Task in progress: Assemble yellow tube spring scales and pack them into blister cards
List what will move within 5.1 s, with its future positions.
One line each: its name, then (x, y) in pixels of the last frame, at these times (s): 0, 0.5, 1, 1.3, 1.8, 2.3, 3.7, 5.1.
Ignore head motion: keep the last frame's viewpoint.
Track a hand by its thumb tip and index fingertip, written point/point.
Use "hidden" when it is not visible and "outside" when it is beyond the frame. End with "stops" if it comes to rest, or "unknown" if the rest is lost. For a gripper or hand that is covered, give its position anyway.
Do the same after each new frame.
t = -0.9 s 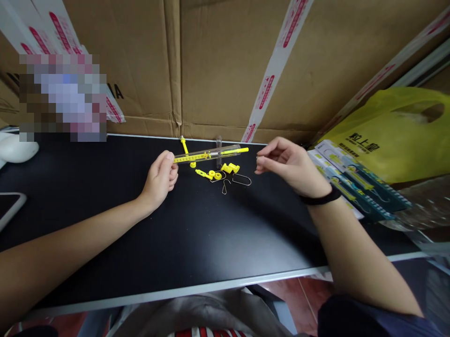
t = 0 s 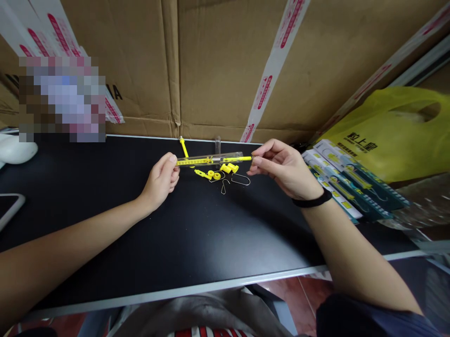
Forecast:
yellow tube spring scale: (210, 161) (210, 161) (212, 164) (212, 161) (198, 144) (200, 146) (203, 149) (205, 151)
yellow flanged end cap: (233, 168) (233, 168) (233, 168) (233, 168) (225, 171) (240, 170) (248, 166) (242, 173)
yellow flanged end cap: (225, 168) (225, 168) (225, 168) (225, 168) (218, 170) (233, 163) (232, 163) (238, 163)
left hand: (179, 155)/(173, 170) (179, 156)/(174, 171) (180, 158)/(175, 172) (180, 156)/(174, 171) (167, 149)/(170, 164) (167, 150)/(170, 165) (170, 151)/(171, 166) (172, 151)/(172, 167)
right hand: (252, 160)/(256, 156) (249, 164)/(254, 159) (245, 167)/(253, 163) (247, 163)/(247, 156) (220, 189)/(214, 175) (240, 179)/(233, 165) (248, 158)/(243, 162) (238, 162)/(238, 168)

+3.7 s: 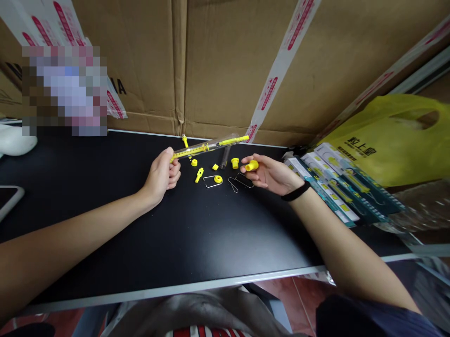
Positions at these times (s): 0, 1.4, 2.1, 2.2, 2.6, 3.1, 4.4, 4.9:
yellow tube spring scale: (207, 147) (209, 149) (215, 159) (215, 161) (216, 164) (217, 166) (212, 153) (206, 146)
left hand: (174, 148)/(174, 163) (176, 149)/(175, 164) (182, 155)/(177, 168) (182, 155)/(178, 169) (184, 157)/(179, 171) (187, 158)/(180, 173) (181, 150)/(178, 169) (175, 145)/(173, 166)
right hand: (251, 158)/(245, 162) (241, 162)/(240, 168) (257, 159)/(247, 158) (257, 160)/(250, 163) (253, 163)/(249, 169) (253, 164)/(247, 171) (259, 157)/(249, 162) (248, 160)/(247, 163)

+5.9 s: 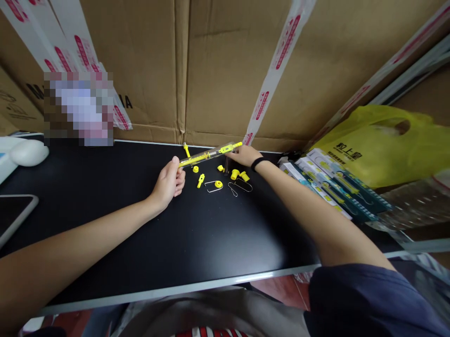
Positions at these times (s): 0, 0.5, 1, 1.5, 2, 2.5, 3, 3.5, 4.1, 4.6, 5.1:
yellow tube spring scale: (209, 154) (209, 155) (210, 157) (210, 158) (210, 158) (210, 158) (213, 162) (215, 165) (217, 168) stops
yellow flanged end cap: (244, 176) (244, 176) (244, 176) (244, 176) (244, 176) (246, 176) (259, 154) (251, 161) (251, 167) (249, 168) (246, 168)
empty clear plastic tube: (228, 159) (269, 144) (271, 160) (258, 163) (265, 159) stops
left hand: (180, 154)/(179, 173) (180, 156)/(179, 174) (181, 156)/(180, 174) (182, 156)/(179, 174) (183, 156)/(180, 174) (183, 156)/(180, 174) (185, 158)/(181, 175) (188, 160)/(183, 177) stops
right hand: (224, 152)/(233, 158) (277, 130)/(273, 146) (267, 146)/(270, 156) (253, 164)/(258, 163) (250, 169)/(248, 172) (245, 178)/(243, 177) (260, 153)/(267, 154) (251, 162)/(259, 162) (254, 159)/(253, 162) (252, 160)/(250, 163) (246, 173)/(250, 165)

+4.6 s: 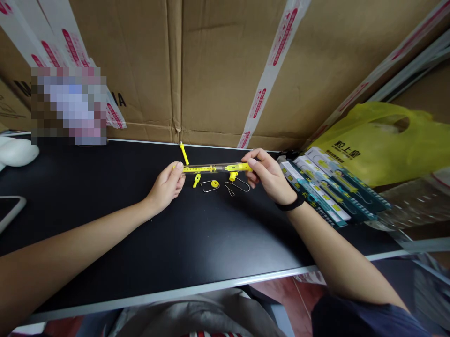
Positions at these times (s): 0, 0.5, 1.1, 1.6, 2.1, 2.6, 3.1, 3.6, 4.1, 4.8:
yellow tube spring scale: (212, 168) (211, 168) (213, 167) (217, 170) (211, 173) (209, 173) (206, 171) (201, 172) (200, 169) (199, 167)
yellow flanged end cap: (243, 167) (240, 166) (242, 164) (246, 162) (240, 168) (239, 168) (234, 168) (228, 173) (229, 167) (227, 164)
left hand: (184, 162)/(179, 178) (184, 162)/(178, 178) (188, 164)/(181, 179) (198, 182)/(195, 178) (197, 176)/(192, 178) (195, 171)/(188, 182) (193, 172)/(189, 167) (180, 162)/(180, 171) (179, 162)/(178, 169) (178, 161)/(177, 168)
right hand: (248, 159)/(246, 162) (242, 172)/(246, 164) (247, 165)/(248, 162) (252, 156)/(251, 157) (245, 164)/(244, 163) (244, 167)/(243, 163) (241, 167)/(241, 164) (234, 176)/(235, 171) (231, 173)/(228, 172) (236, 177)/(228, 173)

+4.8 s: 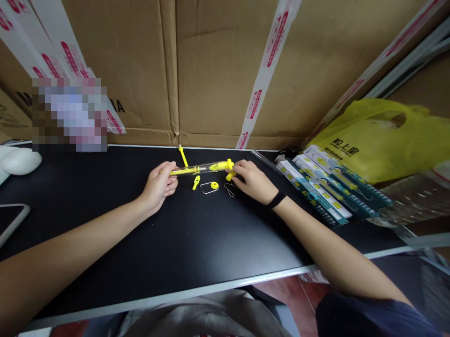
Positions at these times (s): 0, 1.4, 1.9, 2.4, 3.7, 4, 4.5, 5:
right hand: (235, 178)/(228, 174) (240, 166)/(245, 165) (237, 171)/(240, 167) (235, 172)/(239, 168) (240, 165)/(241, 182) (236, 170)/(240, 182) stops

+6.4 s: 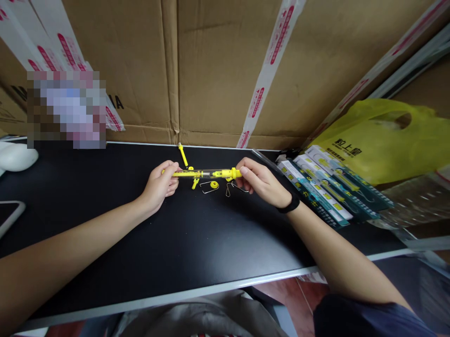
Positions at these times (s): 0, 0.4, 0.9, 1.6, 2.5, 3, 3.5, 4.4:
left hand: (179, 165)/(179, 173) (179, 165)/(179, 173) (179, 165)/(179, 174) (179, 164)/(178, 173) (179, 165)/(178, 173) (183, 165)/(184, 167) (176, 167)/(184, 165) (186, 165)/(179, 172)
right hand: (238, 169)/(239, 179) (239, 168)/(241, 182) (236, 167)/(240, 186) (236, 168)/(240, 185) (230, 180)/(231, 171) (232, 179)/(232, 170) (234, 177)/(235, 167) (232, 183)/(234, 170)

